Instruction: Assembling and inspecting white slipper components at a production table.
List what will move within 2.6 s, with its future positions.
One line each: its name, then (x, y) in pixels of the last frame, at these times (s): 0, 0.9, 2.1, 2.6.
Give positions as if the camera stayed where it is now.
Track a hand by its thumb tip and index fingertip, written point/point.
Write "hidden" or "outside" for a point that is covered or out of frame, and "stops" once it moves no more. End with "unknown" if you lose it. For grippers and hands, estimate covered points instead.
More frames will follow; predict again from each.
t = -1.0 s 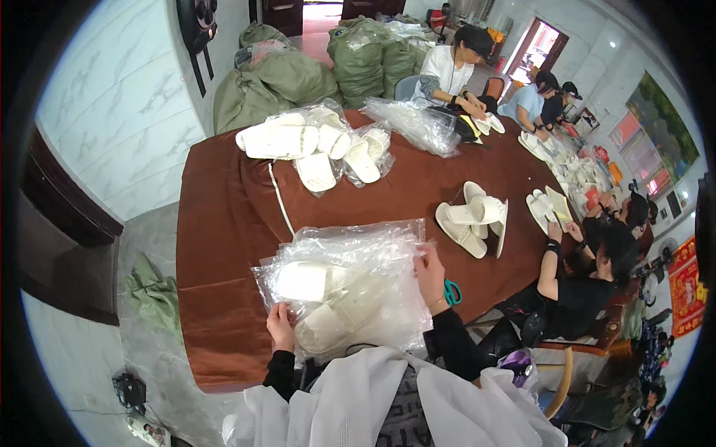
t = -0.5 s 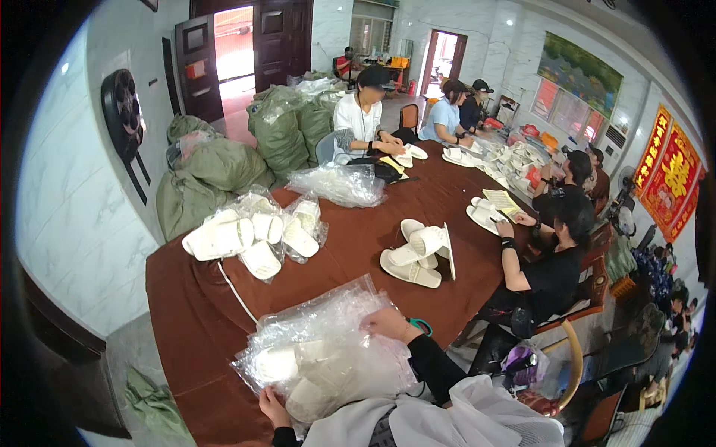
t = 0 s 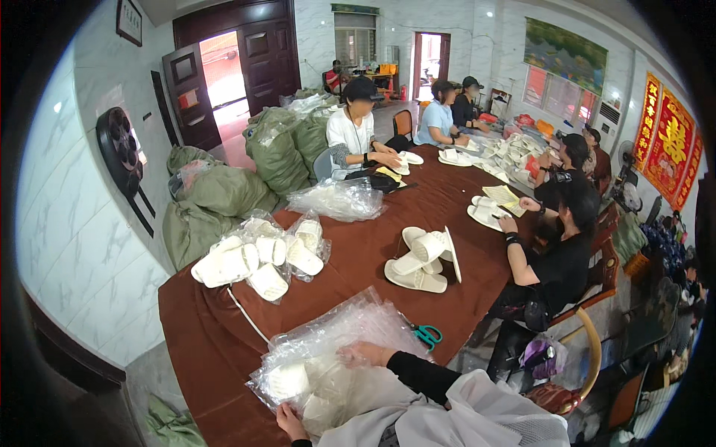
pair of white slippers: (313, 389) (347, 356) (359, 356) (410, 263)
stack of clear plastic bags: (341, 355) (338, 362) (340, 367) (335, 368)
left hand: (283, 403)/(290, 404) (286, 401)/(294, 404) (308, 401)/(290, 386) (295, 401)/(280, 386)
right hand: (344, 368)/(338, 356) (382, 352)/(385, 339) (395, 350)/(399, 342) (435, 288)/(433, 282)

